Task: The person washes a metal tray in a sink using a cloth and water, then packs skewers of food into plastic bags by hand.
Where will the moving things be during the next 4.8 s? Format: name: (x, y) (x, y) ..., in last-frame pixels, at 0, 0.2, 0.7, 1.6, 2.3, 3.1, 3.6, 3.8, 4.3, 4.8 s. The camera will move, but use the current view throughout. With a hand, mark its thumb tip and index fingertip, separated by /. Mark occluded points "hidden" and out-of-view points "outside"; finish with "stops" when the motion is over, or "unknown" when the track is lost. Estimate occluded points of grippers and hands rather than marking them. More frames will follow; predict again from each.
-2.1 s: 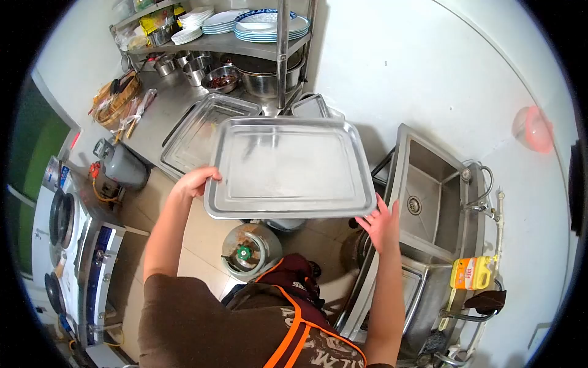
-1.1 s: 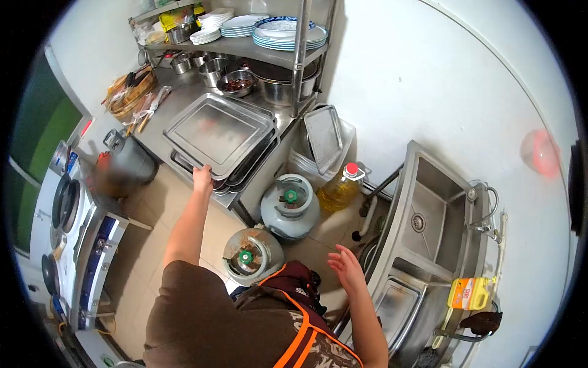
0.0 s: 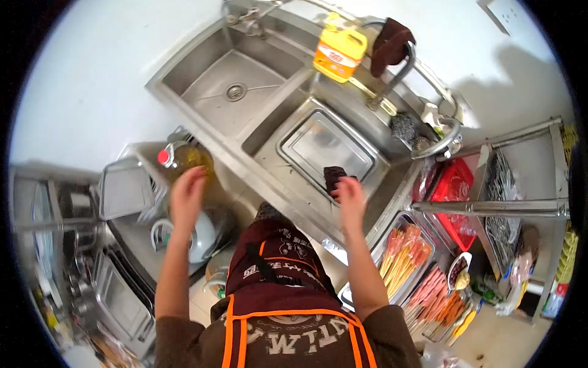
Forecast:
stainless steel tray: (325, 153) (325, 153) (329, 157) (334, 151) (342, 150) (335, 147) (339, 146) (335, 149) (341, 146) (336, 154)
dark brown dishcloth: (335, 179) (335, 179) (335, 179) (335, 179) (335, 179) (362, 149) (324, 153) (343, 176) (342, 125) (359, 137)
white gooseneck faucet with lever handle: (443, 131) (443, 131) (446, 141) (444, 144) (442, 133) (442, 124) stops
left hand: (201, 182)/(199, 170) (283, 144)/(282, 132) (284, 142)/(280, 137) (296, 139)/(303, 132) (304, 134)/(312, 129) (303, 137)/(308, 128) (302, 135)/(309, 121) (298, 136)/(306, 121) (306, 135)/(312, 123) (299, 142)/(305, 127)
right hand: (342, 185)/(340, 181) (446, 162)/(457, 160) (453, 144)/(459, 131) (415, 191)/(419, 190) (459, 152)/(462, 144) (359, 136)/(370, 137) (307, 156)/(310, 144) (330, 178)/(336, 167) (323, 116)/(328, 108) (361, 135)/(367, 133)

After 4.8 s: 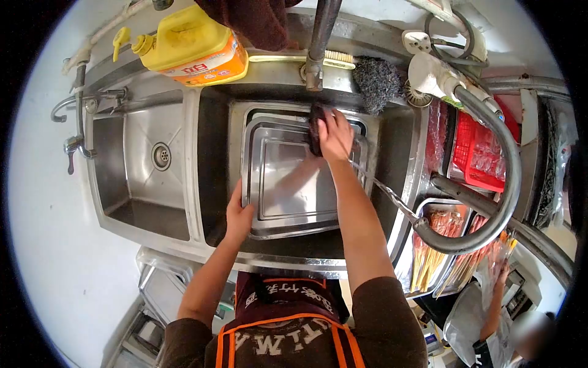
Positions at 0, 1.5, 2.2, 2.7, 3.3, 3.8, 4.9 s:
stainless steel tray: (303, 177) (270, 163) (351, 192) (306, 201) (330, 194) (332, 196) (323, 169)
dark brown dishcloth: (320, 127) (355, 202) stops
left hand: (250, 205)/(243, 178) (185, 182)/(182, 163) (280, 172)/(283, 173) (214, 175)/(225, 166) (250, 171)/(266, 171) (356, 234)/(364, 205) (268, 190)/(260, 167)
right hand: (320, 122)/(327, 111) (358, 171)/(354, 168) (418, 229)/(420, 216) (396, 203)/(385, 189) (402, 213)/(403, 201) (411, 224)/(411, 212) (399, 192)/(392, 185)

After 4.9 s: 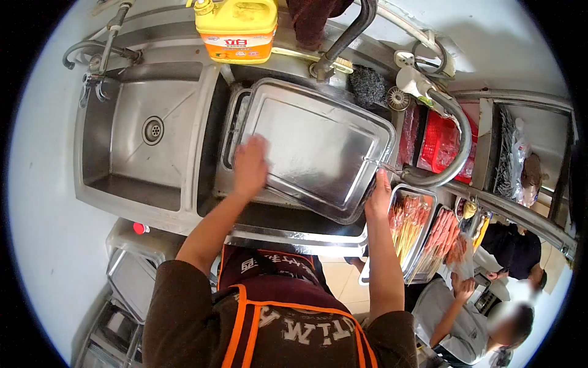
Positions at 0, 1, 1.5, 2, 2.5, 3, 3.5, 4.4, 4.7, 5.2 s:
stainless steel tray: (317, 150) (276, 181) (320, 360) (327, 362) (247, 332) outside outside outside outside hidden
stainless steel tray: (235, 129) (235, 129) (235, 129) (235, 129) (235, 129) (235, 129) (235, 129) (235, 129) (235, 129) (283, 140)
left hand: (267, 163)/(264, 141) (231, 136)/(212, 141) (289, 286)/(263, 280) outside (217, 332)/(197, 337) outside outside outside (204, 361)/(195, 360) (231, 160)/(219, 150)
right hand: (380, 171)/(374, 166) (456, 129)/(461, 105) (444, 183)/(447, 180) (358, 251)/(368, 234) (336, 271)/(340, 267) (227, 366)/outside outside (267, 318)/(257, 319) (326, 223)/(323, 214) (333, 194)/(344, 171)

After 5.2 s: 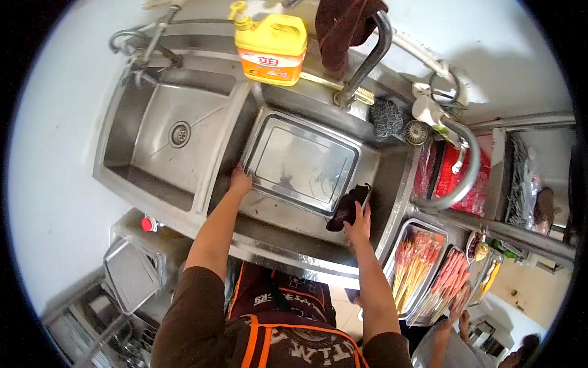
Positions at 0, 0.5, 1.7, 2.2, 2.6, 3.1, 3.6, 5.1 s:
stainless steel tray: (301, 164) (306, 162) (309, 164) (308, 160) (307, 160) (306, 160) (309, 162) (311, 172)
dark brown dishcloth: (348, 207) (351, 197) (293, 166) (333, 203) (288, 160) (347, 149) (284, 127) hidden
left hand: (250, 176)/(239, 164) (251, 176)/(251, 171) (256, 161)/(254, 154) (257, 158)/(256, 151) (260, 166)/(256, 154) (260, 174)/(253, 153) (258, 173)/(252, 152) (234, 159)/(234, 145)
right hand: (344, 224)/(358, 201) (344, 207)/(355, 193) (269, 186)/(276, 169) (331, 217)/(330, 206) (268, 178)/(275, 160) (347, 144)/(354, 143) (262, 134)/(268, 123) (467, 154)/(472, 131)

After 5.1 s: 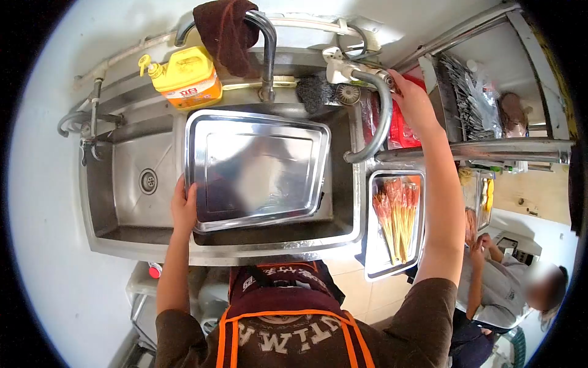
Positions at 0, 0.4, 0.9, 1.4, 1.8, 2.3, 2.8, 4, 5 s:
stainless steel tray: (257, 169) (275, 173) (282, 170) (277, 188) (292, 178) (295, 170) (259, 165) (273, 166) (323, 201)
left hand: (193, 186)/(189, 174) (206, 190)/(204, 179) (229, 180)/(229, 179) (214, 198)/(213, 183) (223, 190)/(221, 183) (222, 164)/(234, 167) (201, 154)/(205, 167) (203, 145)/(217, 151) (312, 187)/(306, 161)
right hand: (395, 93)/(391, 71) (365, 147)/(371, 136) (347, 170)/(345, 163) (351, 170)/(340, 164) (351, 172)/(348, 168) (364, 176)/(357, 172) (386, 96)/(392, 75) (378, 146)/(389, 139) (375, 192)/(381, 190)

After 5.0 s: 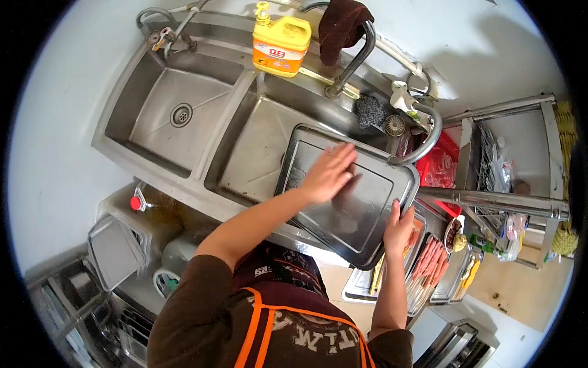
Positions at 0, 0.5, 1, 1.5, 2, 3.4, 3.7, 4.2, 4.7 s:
stainless steel tray: (347, 195) (355, 193) (355, 191) (284, 223) (148, 296) (152, 366) hidden hidden hidden
left hand: (347, 176)/(353, 152) (262, 156)/(254, 145) (261, 157)/(255, 145) (290, 242)/(271, 211) (184, 331)/(173, 317) outside (231, 236)/(231, 211) (301, 191)/(307, 180) (321, 196)/(327, 191)
right hand: (396, 203)/(399, 206) (410, 213)/(410, 209) (405, 209)/(404, 207) (314, 266)/(316, 264) (243, 288)/(222, 293) (262, 257)/(254, 249) (308, 235)/(309, 225) (374, 277)/(382, 270) (373, 273)/(375, 272)

